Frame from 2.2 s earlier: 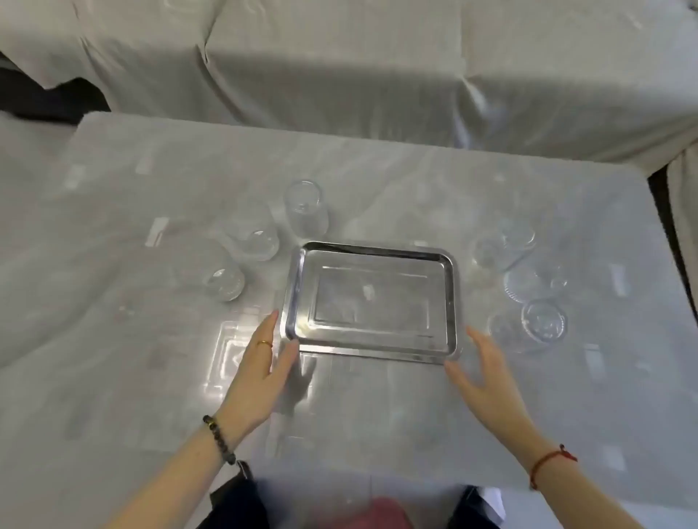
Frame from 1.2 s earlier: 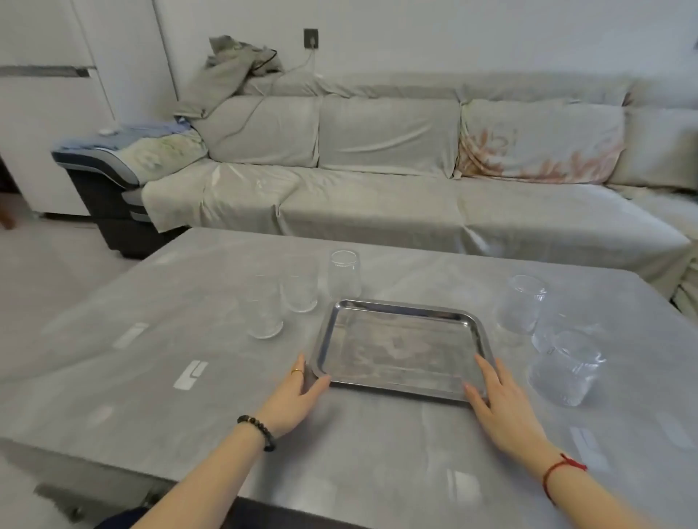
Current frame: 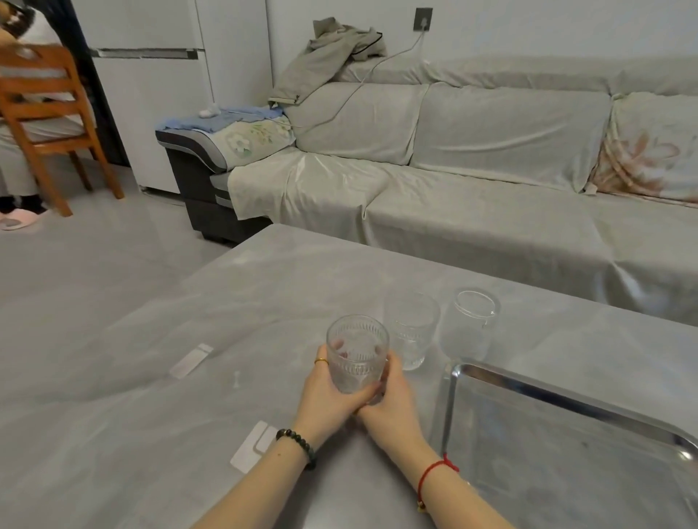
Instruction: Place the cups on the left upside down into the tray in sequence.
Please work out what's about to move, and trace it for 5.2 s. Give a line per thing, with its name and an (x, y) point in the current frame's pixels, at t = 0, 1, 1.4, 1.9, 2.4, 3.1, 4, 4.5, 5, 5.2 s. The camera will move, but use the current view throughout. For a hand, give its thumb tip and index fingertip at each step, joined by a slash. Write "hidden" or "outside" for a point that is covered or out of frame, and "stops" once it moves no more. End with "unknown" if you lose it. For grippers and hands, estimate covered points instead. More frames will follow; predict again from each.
ribbed clear glass cup: (357, 354) (547, 391) (507, 393) stops
ribbed clear glass cup: (411, 329) (411, 329) (411, 329) (411, 329) (411, 329) (403, 321) (671, 440) (625, 451) (590, 420) (586, 419)
left hand: (383, 386)/(348, 343) (525, 421)/(491, 353) (518, 415)/(496, 361) (501, 420)/(463, 354) (415, 359)/(382, 312) (420, 352)/(396, 321) (590, 452)/(552, 470) (631, 516)/(565, 412) (615, 478)/(553, 391) (615, 472)/(549, 388)
right hand: (347, 395)/(362, 356) (530, 404)/(564, 338) (487, 386)/(516, 330) (481, 390)/(528, 330) (420, 365)/(448, 318) (391, 352)/(416, 315) (631, 460)/(668, 364) (600, 443)/(639, 366) (577, 457)/(618, 406) (574, 459)/(603, 416)

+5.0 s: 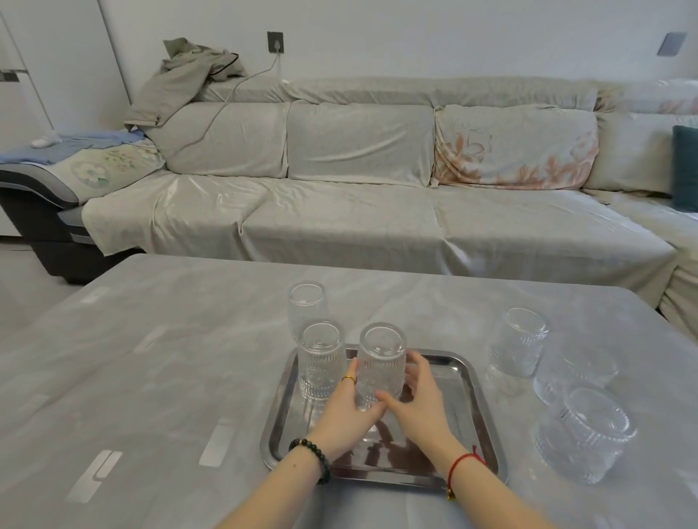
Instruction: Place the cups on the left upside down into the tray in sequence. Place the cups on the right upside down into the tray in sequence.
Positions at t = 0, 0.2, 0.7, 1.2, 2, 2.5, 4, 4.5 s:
ribbed clear glass cup: (309, 308) (309, 308) (309, 308) (309, 308) (313, 234) (458, 347) (443, 366) (443, 366)
ribbed clear glass cup: (585, 434) (585, 434) (585, 434) (585, 434) (585, 434) (585, 434) (589, 426) (581, 394)
left hand: (391, 398)/(359, 348) (392, 394)/(357, 347) (329, 346)/(331, 327) (291, 314)/(271, 288) (324, 257)/(310, 218) (475, 368)/(453, 316) (625, 477)/(604, 409) (611, 447)/(578, 377)
right hand: (374, 392)/(400, 347) (376, 395)/(396, 357) (353, 322)/(378, 283) (300, 307)/(325, 269) (298, 252)/(326, 214) (441, 360)/(460, 309) (584, 450)/(622, 403) (561, 421)/(600, 377)

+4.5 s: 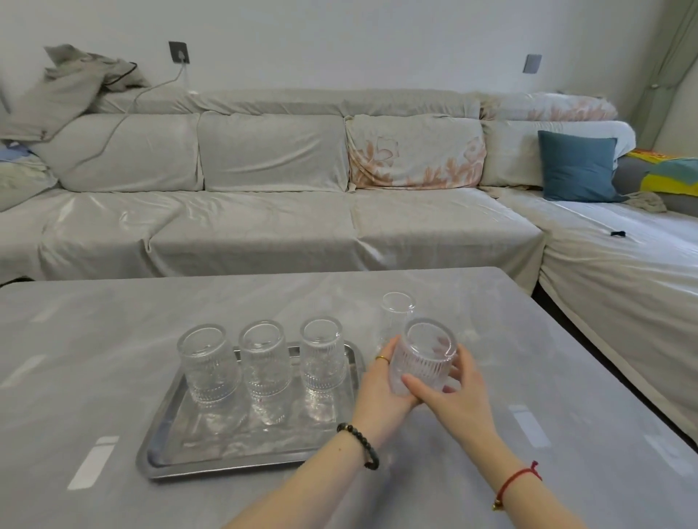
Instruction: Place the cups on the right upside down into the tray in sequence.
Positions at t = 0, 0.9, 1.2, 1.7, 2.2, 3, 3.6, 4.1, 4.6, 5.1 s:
ribbed clear glass cup: (422, 356) (190, 406) stops
ribbed clear glass cup: (436, 342) (436, 342) (436, 342) (436, 342) (436, 342) (406, 354) (282, 378) (258, 405) stops
left hand: (436, 394)/(416, 342) (204, 440)/(182, 398) (192, 438)/(176, 390) (297, 360)/(261, 297) (444, 366)/(435, 335) (435, 362)/(394, 339) (263, 407)/(266, 416) (256, 420)/(232, 364) (266, 449)/(244, 398) (380, 354)/(358, 330)
right hand: (401, 380)/(432, 338) (162, 438)/(209, 379) (158, 437)/(196, 384) (317, 354)/(333, 325) (430, 355)/(458, 322) (387, 394)/(415, 339) (256, 404)/(286, 341) (228, 412)/(250, 357) (249, 435)/(281, 379) (374, 353)/(398, 323)

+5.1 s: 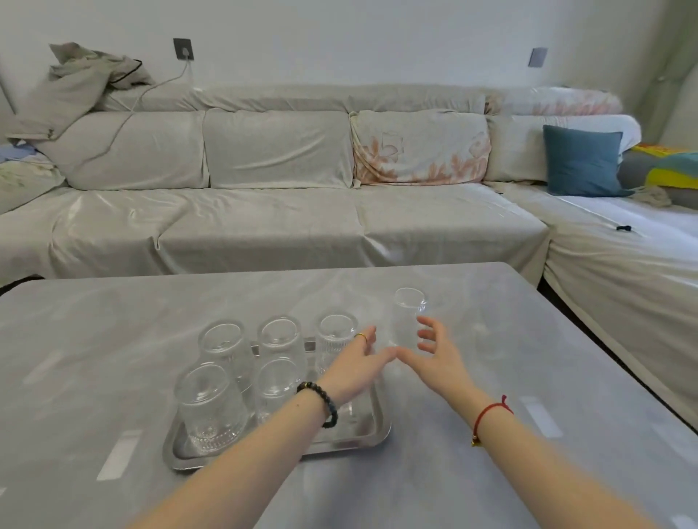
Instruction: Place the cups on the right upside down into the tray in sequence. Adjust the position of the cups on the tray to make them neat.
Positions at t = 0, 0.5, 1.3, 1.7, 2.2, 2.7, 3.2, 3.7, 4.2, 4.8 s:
ribbed clear glass cup: (408, 315) (409, 310) (378, 358) (345, 386) (344, 385) (341, 392) stops
left hand: (398, 347)/(375, 324) (420, 323)/(404, 301) (399, 381)/(358, 333) (360, 403)/(333, 364) (356, 405)/(314, 367) (283, 416)/(273, 365) (212, 424)/(184, 381) (217, 414)/(192, 373) (216, 330)/(200, 320) (214, 339)/(203, 327)
right hand: (391, 346)/(413, 317) (399, 332)/(418, 302) (353, 396)/(384, 345) (324, 421)/(354, 369) (324, 417)/(356, 367) (311, 372)/(352, 313) (251, 440)/(296, 389) (256, 432)/(292, 382) (276, 339)/(297, 302) (296, 307)/(311, 284)

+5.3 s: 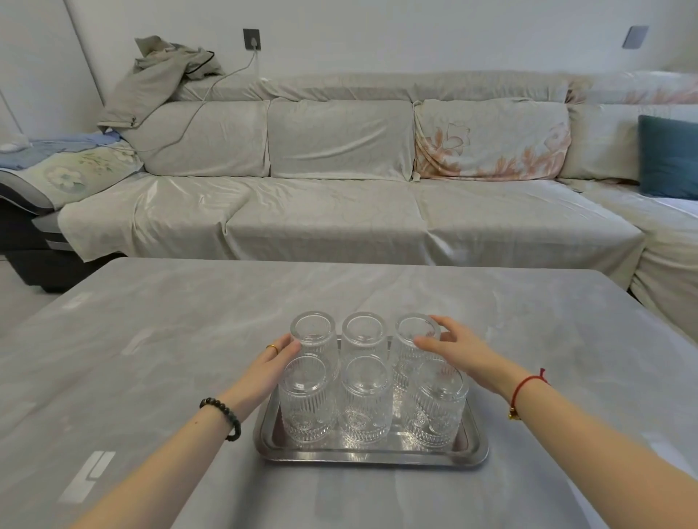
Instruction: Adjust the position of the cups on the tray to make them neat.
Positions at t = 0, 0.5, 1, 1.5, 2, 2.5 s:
left hand: (300, 340)/(295, 331) (285, 417)/(281, 373) (301, 423)/(290, 382) (284, 440)/(258, 390) (290, 455)/(253, 401) (288, 454)/(253, 403)
right hand: (410, 341)/(419, 318) (435, 435)/(442, 369) (411, 432)/(433, 369) (443, 442)/(470, 376) (446, 451)/(477, 400) (447, 450)/(477, 399)

